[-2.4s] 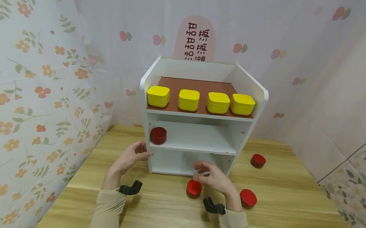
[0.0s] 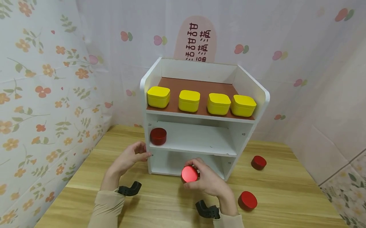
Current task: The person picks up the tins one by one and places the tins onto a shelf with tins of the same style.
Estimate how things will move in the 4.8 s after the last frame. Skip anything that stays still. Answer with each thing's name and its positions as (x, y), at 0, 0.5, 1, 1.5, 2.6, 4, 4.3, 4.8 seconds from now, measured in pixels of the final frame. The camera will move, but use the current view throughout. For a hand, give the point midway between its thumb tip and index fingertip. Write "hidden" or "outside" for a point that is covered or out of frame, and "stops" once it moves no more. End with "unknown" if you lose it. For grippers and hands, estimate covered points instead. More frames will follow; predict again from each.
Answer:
round red tin: (189, 175) (193, 169) (202, 162) (196, 152) (182, 137) stops
right hand: (187, 178) (189, 170) (199, 162) (194, 152) (179, 136) (195, 145) (209, 153) (220, 165)

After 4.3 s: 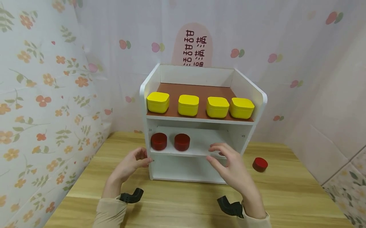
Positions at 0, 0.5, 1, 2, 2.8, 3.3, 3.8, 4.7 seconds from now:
round red tin: (252, 203) (252, 203) (252, 203) (251, 204) (248, 198) (248, 191) (246, 184) (232, 167)
right hand: (209, 156) (221, 168) (240, 178) (255, 204) (252, 200) (249, 192) (247, 186) (232, 169)

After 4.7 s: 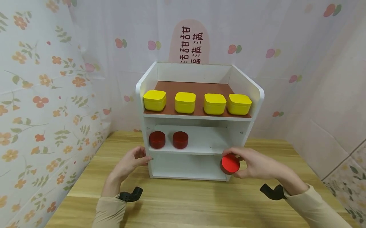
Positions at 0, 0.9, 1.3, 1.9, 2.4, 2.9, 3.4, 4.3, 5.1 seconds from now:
round red tin: (230, 164) (204, 143) stops
right hand: (230, 166) (204, 144) (202, 141) (201, 138) (206, 141) (235, 149) (271, 152) (280, 161) (273, 158)

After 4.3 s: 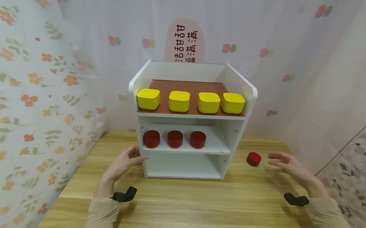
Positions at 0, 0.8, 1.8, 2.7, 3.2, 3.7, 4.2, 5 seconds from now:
round red tin: (253, 159) (253, 159) (254, 159) (256, 154) (254, 152) (246, 157) (231, 155) (219, 146)
right hand: (274, 159) (266, 156) (255, 158) (257, 154) (256, 152) (248, 156) (232, 156) (219, 145)

